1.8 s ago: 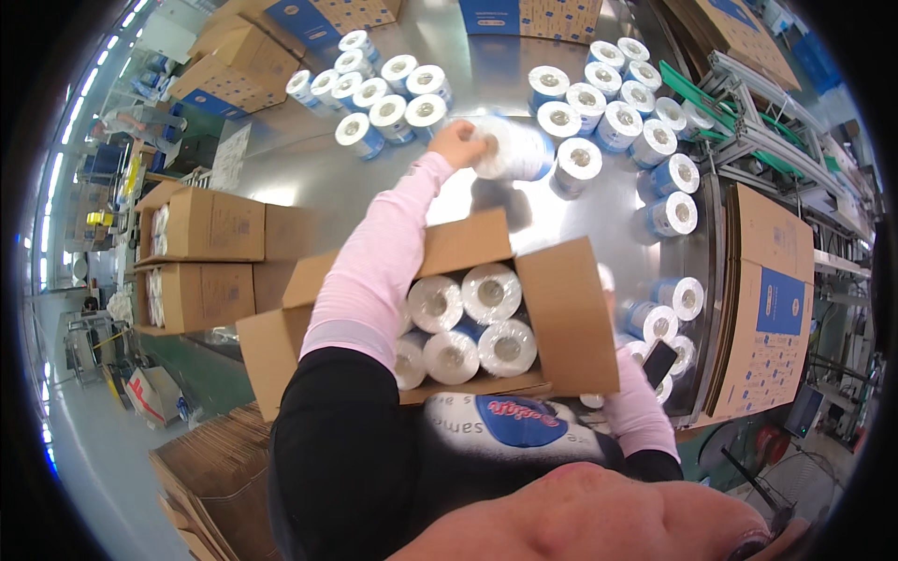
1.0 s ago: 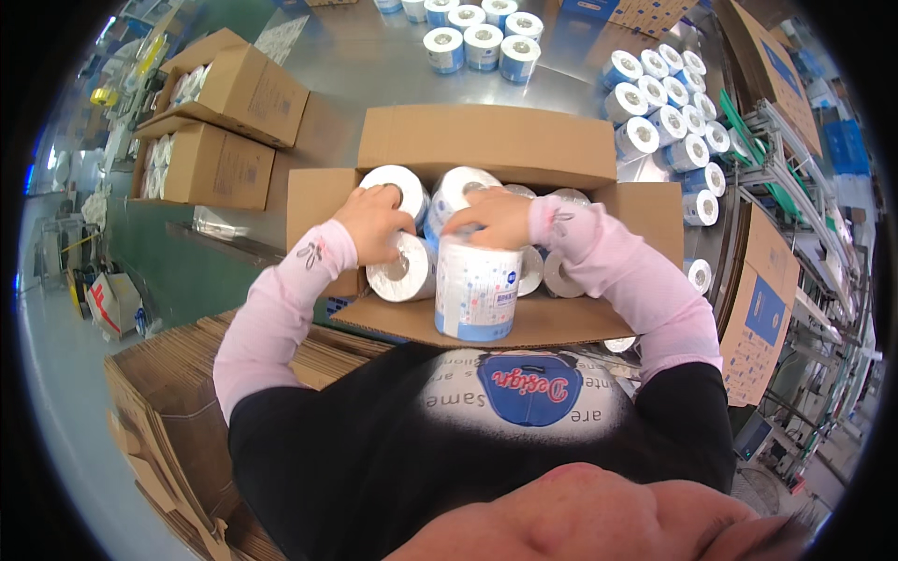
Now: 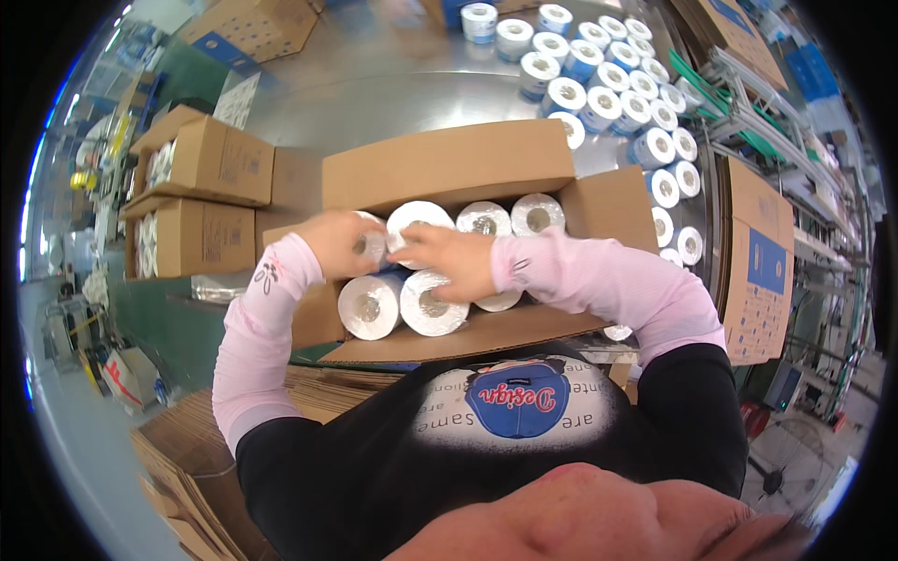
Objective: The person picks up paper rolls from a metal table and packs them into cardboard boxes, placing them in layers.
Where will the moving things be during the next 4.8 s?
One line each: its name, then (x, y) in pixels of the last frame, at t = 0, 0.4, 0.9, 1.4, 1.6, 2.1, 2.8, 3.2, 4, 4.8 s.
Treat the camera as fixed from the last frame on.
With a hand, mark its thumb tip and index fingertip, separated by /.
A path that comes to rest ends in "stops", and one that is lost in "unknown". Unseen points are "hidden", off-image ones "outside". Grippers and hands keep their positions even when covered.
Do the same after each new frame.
brown cardboard box with blue print: (456, 245) (456, 245) (456, 245) (456, 245) (456, 245) (471, 245) (488, 219) (478, 258) (295, 74) (295, 74)
pair of wrapped paper rolls: hidden (561, 112) (560, 124) (606, 144) (517, 261) (497, 363) (497, 363) hidden hidden hidden
pair of wrapped paper rolls: hidden (655, 179) (635, 196) (668, 127) (577, 226) (570, 287) hidden hidden hidden hidden
left hand: (373, 258)/(386, 235) (523, 165)/(529, 146) (549, 137)/(549, 125) (525, 169)/(547, 143) (464, 276)/(491, 239) (302, 249)/(271, 227) (436, 250)/(417, 199) (352, 296)/(358, 283) (418, 206)/(422, 200) (451, 197)/(419, 188)
right hand: (444, 281)/(407, 251) (586, 211)/(591, 178) (623, 198)/(631, 190) (691, 157)/(679, 128) (595, 233)/(576, 211) (622, 285)/(617, 263) (577, 167)/(592, 143) (596, 303)/(595, 277) (435, 202)/(432, 167) (703, 330)/(730, 322)

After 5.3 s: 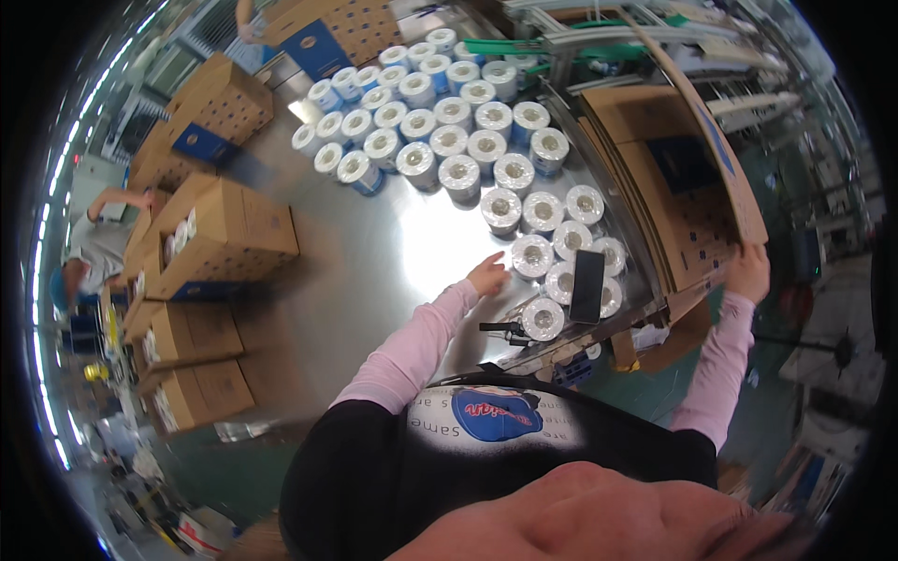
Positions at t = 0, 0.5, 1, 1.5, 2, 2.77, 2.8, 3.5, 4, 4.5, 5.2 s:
brown cardboard box with blue print: (709, 133) (449, 126) (280, 356) (257, 377) (292, 374) (306, 370) (304, 367) (325, 360) (408, 286) (245, 370) (299, 354)
left hand: (502, 275)/(501, 260) (367, 309)/(351, 295) (207, 360)/(188, 347) (190, 375)/(173, 366) (282, 442)/(270, 413) (273, 350)/(236, 323) (268, 348)/(230, 324) (242, 347)/(220, 332) (318, 385)/(328, 369) (344, 378)/(345, 339) (225, 353)/(226, 359)
right hand: (738, 251)/(740, 242) (715, 330)/(720, 312) (381, 280)/(328, 249) (333, 340)/(367, 345) (329, 341)/(327, 330) (347, 342)/(311, 283) (354, 344)/(327, 291) (404, 360)/(381, 316) (579, 210)/(577, 213) (371, 274)/(377, 247) (418, 285)/(403, 276)

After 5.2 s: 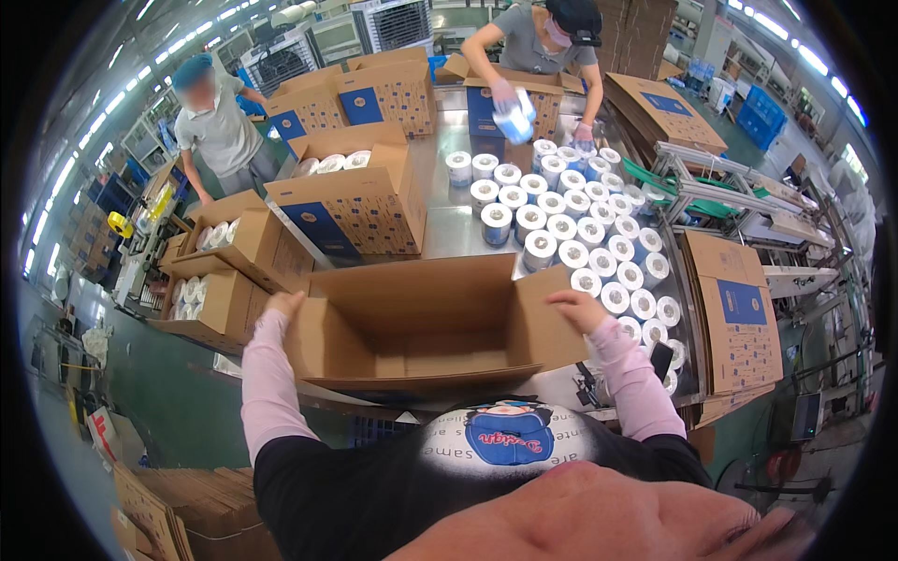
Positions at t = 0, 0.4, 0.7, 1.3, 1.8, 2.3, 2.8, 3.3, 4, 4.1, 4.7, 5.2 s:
brown cardboard box with blue print: (428, 323) (504, 336) (505, 332) (507, 369) (507, 339) stops
pair of wrapped paper rolls: hidden hidden hidden hidden (572, 291) (569, 283) (528, 332) (535, 356) (527, 358) stops
pair of wrapped paper rolls: hidden hidden hidden hidden (629, 295) (616, 308) (602, 321) (568, 352) stops
pair of wrapped paper rolls: hidden hidden hidden hidden hidden hidden hidden (608, 250) (581, 274) (577, 274) (566, 227) (447, 333)
pair of wrapped paper rolls: hidden hidden hidden hidden hidden hidden hidden (652, 292) (634, 299) (634, 299) (644, 287) (507, 355)
left hand: (318, 289)/(310, 297) (409, 307)/(418, 304) (423, 271)/(421, 269) (449, 317)/(441, 309) (583, 299)/(580, 281) (572, 270)/(564, 267) (530, 325)/(536, 306) (556, 362)/(566, 351) (588, 286)/(582, 270) (582, 285)/(575, 268) (545, 227)/(544, 227) (443, 342)/(448, 326)
right hand: (569, 312)/(558, 301) (594, 337)/(587, 325) (602, 272)/(609, 270) (551, 313)/(555, 313) (629, 295)/(627, 282) (617, 306)/(615, 298) (629, 315)/(614, 298) (605, 307)/(607, 278) (633, 310)/(628, 302) (631, 310)/(625, 302) (646, 286)/(647, 278) (511, 340)/(502, 336)

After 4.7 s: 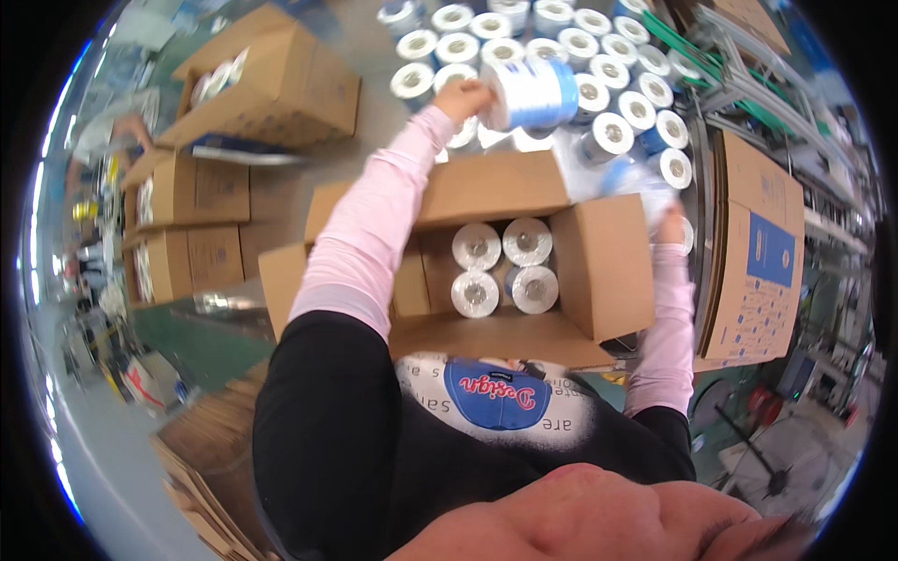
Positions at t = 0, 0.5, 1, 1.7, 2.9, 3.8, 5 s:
pair of wrapped paper rolls: (526, 95) (322, 302) (360, 289) hidden hidden hidden hidden
pair of wrapped paper rolls: (638, 194) (427, 285) (411, 275) (411, 275) hidden hidden hidden
pair of wrapped paper rolls: hidden hidden hidden (443, 150) (335, 304) (344, 291) (344, 291)
pair of wrapped paper rolls: hidden hidden hidden (554, 123) (428, 280) hidden (394, 290)
pair of wrapped paper rolls: hidden hidden hidden hidden hidden (478, 113) (448, 241)
left hand: (490, 97)/(493, 94) (327, 304)/(333, 279) (383, 294)/(392, 273) (455, 130)/(436, 119) (312, 312)/(323, 286) (495, 102)/(469, 89) (418, 250)/(430, 222)
right hand: (641, 194)/(645, 180) (431, 268)/(423, 259) (446, 249)/(420, 222) (557, 138)/(562, 125) (438, 275)/(413, 252) (636, 181)/(633, 152) (632, 196)/(634, 148)

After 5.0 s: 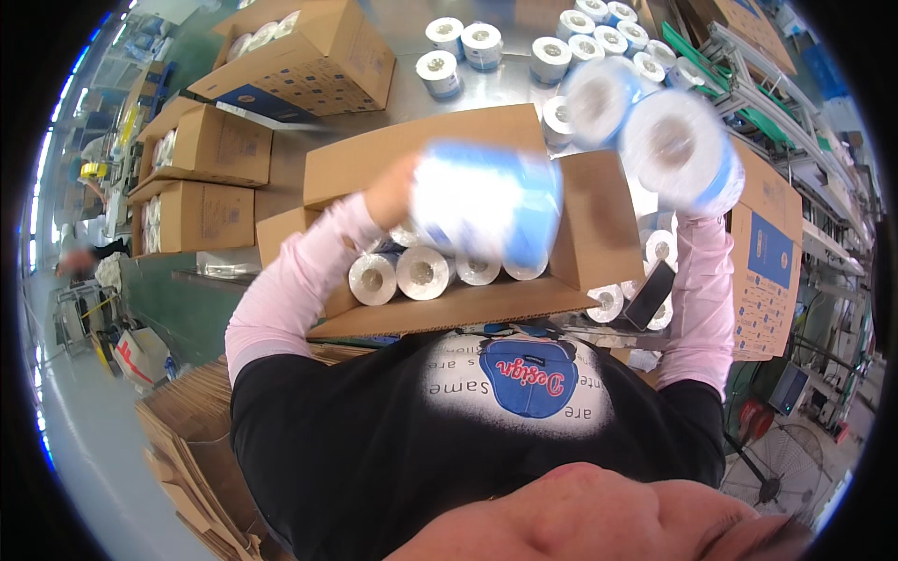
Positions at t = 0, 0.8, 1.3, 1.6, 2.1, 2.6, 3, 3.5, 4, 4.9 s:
pair of wrapped paper rolls: (484, 201) (471, 232) stops
pair of wrapped paper rolls: (648, 129) (527, 224) stops
pair of wrapped paper rolls: hidden (552, 106) (532, 123) (524, 108) (464, 135) (329, 254) (338, 253) stops
pair of wrapped paper rolls: hidden hidden (610, 123) (620, 133) (551, 163) (421, 230) (402, 240) stops
pair of wrapped paper rolls: hidden hidden hidden hidden hidden hidden (526, 57) (538, 70) (533, 83) (558, 101)
pair of wrapped paper rolls: hidden hidden hidden hidden hidden hidden hidden (606, 89) (600, 90) (653, 142)
left hand: (459, 201)/(471, 178) (539, 125)/(548, 104) (542, 129)/(539, 118) (536, 116)/(527, 100) (409, 144)/(418, 124) (336, 265)/(348, 248) (421, 131)/(424, 119) (541, 91)/(529, 78) (537, 102)/(533, 87) (504, 91)/(521, 74)
right hand: (655, 167)/(657, 127) (637, 142)/(636, 126) (608, 119)/(613, 108) (610, 131)/(622, 123) (640, 183)/(648, 168) (430, 250)/(410, 228) (524, 160)/(519, 131) (618, 93)/(599, 78) (600, 84)/(587, 60) (645, 153)/(651, 144)

